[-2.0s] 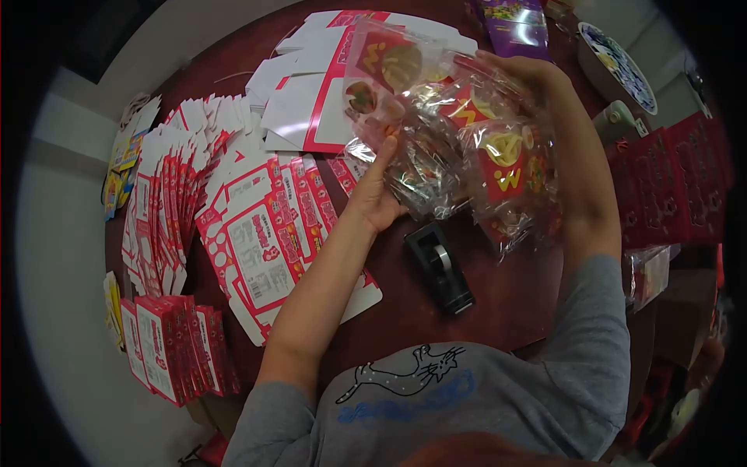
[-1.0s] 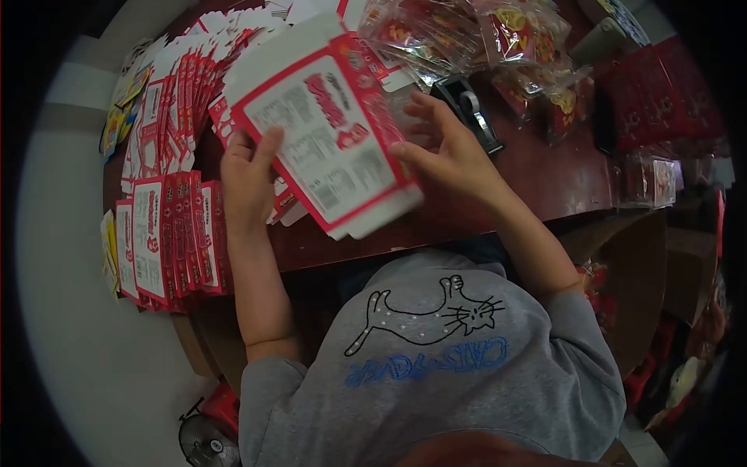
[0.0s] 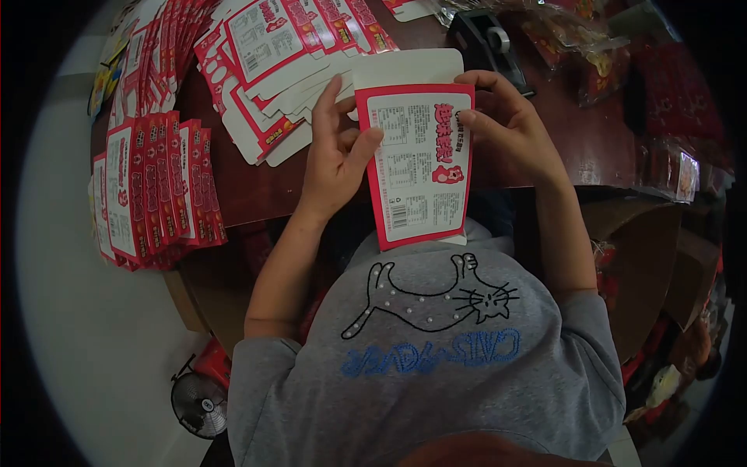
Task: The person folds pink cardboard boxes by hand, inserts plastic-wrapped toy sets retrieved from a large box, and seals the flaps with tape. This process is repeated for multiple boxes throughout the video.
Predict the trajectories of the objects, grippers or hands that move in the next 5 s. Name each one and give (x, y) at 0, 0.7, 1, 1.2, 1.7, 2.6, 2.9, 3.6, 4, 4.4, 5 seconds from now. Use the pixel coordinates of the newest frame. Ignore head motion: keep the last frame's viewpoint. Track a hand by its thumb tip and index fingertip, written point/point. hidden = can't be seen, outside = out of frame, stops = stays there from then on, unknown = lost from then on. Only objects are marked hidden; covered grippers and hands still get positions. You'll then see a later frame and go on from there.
pink cardboard box: (418, 161) (409, 171) (417, 173) (365, 122) (398, 99) (413, 130) (409, 117) (437, 178) (445, 184) (458, 184) (459, 196)
plastic-wrapped toy set: outside outside outside outside (656, 35) (495, 78) hidden hidden hidden hidden hidden
left hand: (376, 125)/(360, 89) (364, 95)/(362, 92) (357, 124)/(356, 117) (290, 105)/(273, 92) (381, 163)/(410, 64) (412, 192)/(387, 85) (428, 168)/(344, 74) (380, 109)/(384, 96) (415, 110)/(405, 110) (431, 106)/(422, 100) (420, 151)/(429, 130)
right hand: (465, 115)/(457, 81) (433, 89)/(435, 85) (461, 118)/(452, 74) (575, 12)/outside unknown

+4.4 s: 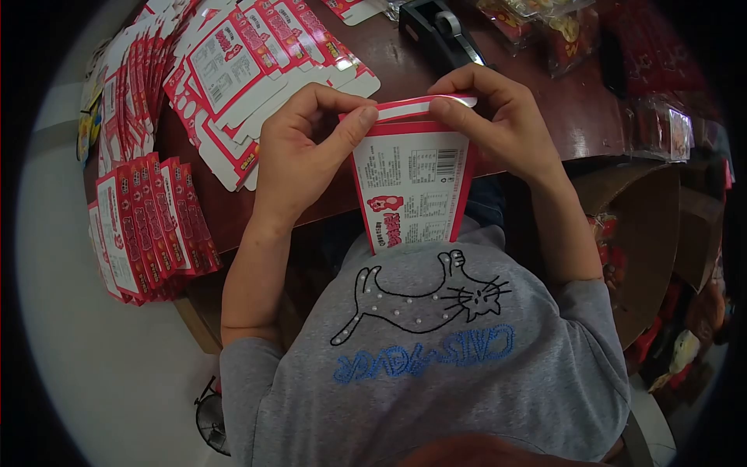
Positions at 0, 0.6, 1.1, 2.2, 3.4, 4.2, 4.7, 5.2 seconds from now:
pink cardboard box: (414, 184) (418, 197) (327, 155) (338, 171) (343, 141) (306, 121) (130, 227) (126, 233)
left hand: (370, 112)/(363, 107) (371, 158)/(376, 135) (339, 87)/(333, 57) (363, 210)/(398, 158) (386, 194)/(415, 141) (336, 168)/(301, 96) (91, 169)/(60, 174) (208, 74)/(196, 71)
right hand: (439, 104)/(435, 94) (465, 147)/(449, 129) (505, 67)/(500, 59) (415, 151)/(403, 126) (495, 117)/(493, 112) (419, 118)/(427, 100) (276, 57)/(300, 26) (238, 57)/(269, 49)

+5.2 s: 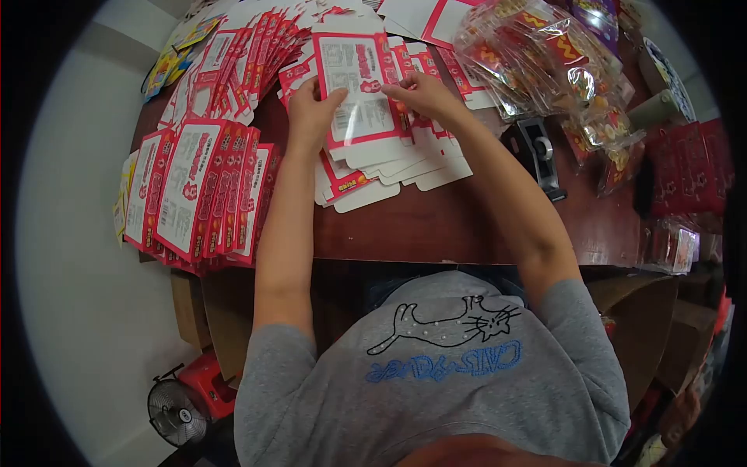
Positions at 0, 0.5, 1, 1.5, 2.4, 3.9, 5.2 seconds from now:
pink cardboard box: (356, 91) (444, 187) (470, 236) (447, 244) (413, 195) (402, 228) (402, 228)
plastic-wrapped toy set: (572, 58) hidden hidden hidden (571, 57) (506, 160) (483, 223)
left hand: (349, 90)/(331, 79) (432, 168)/(417, 147) (443, 245)/(436, 209) (407, 185)/(402, 172) (358, 171)/(341, 147) (453, 195)/(453, 159) (439, 167)/(447, 155)
right hand: (381, 91)/(400, 97) (464, 191)/(464, 171) (510, 192)/(511, 158) (489, 183)/(481, 163) (575, 69)/(588, 46) (563, 183)/(560, 165) (519, 277)/(513, 266)

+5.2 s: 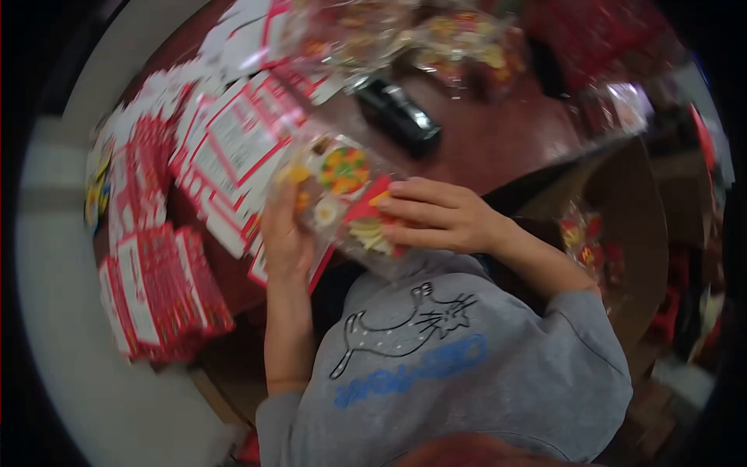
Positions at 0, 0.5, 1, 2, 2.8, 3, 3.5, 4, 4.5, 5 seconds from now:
pink cardboard box: (286, 259) (286, 259) (286, 259) (305, 234) (322, 216) (321, 212) (332, 201) (366, 235) (368, 229) (373, 238)
plastic-wrapped toy set: (348, 204) (649, 106) (614, 102) (626, 103) (612, 106) stops
plastic-wrapped toy set: hidden (496, 58) (496, 58) (496, 58) (511, 63) (430, 110) hidden hidden hidden hidden
left hand: (285, 180)/(296, 163) (291, 194)/(300, 174) (275, 215)/(274, 200) (310, 246)/(264, 203) (343, 256)/(285, 188) (353, 253)/(290, 186) (371, 238)/(293, 176) (326, 213)/(292, 174) (297, 188)/(297, 174) (322, 194)/(315, 185)
right hand: (413, 235)/(390, 229) (682, 139)/(678, 134) (620, 108)/(625, 89) (653, 99)/(666, 115) (594, 80)/(590, 51) (516, 91)/(511, 50) (372, 214)/(358, 157) (401, 190)/(382, 158) (378, 176)/(367, 151) (374, 169)/(373, 161)

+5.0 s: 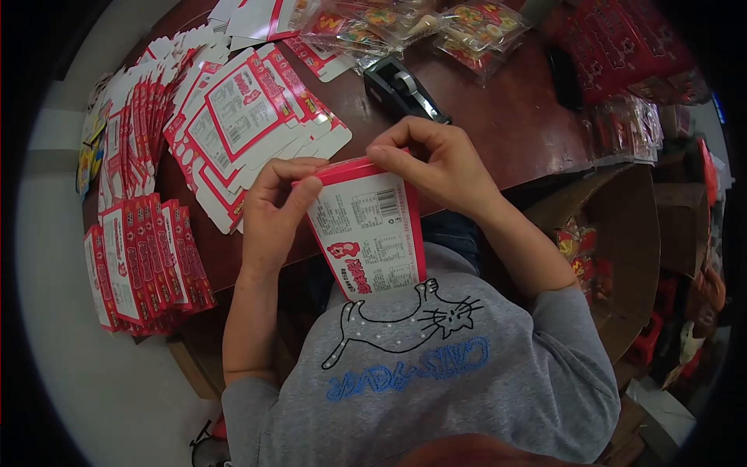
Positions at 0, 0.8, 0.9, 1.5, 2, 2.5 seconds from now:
pink cardboard box: (368, 231) (310, 200) (319, 203) (336, 213) (333, 211) (317, 191)
left hand: (318, 179)/(311, 168) (335, 206)/(318, 142) (343, 217)/(335, 147) (343, 249)/(386, 207) (343, 249)/(378, 202) (306, 240)/(356, 209)
right hand: (377, 159)/(376, 149) (439, 124)/(434, 125) (443, 135)/(437, 137) (421, 192)/(410, 178) (409, 189)/(422, 173) (436, 141)/(431, 138)

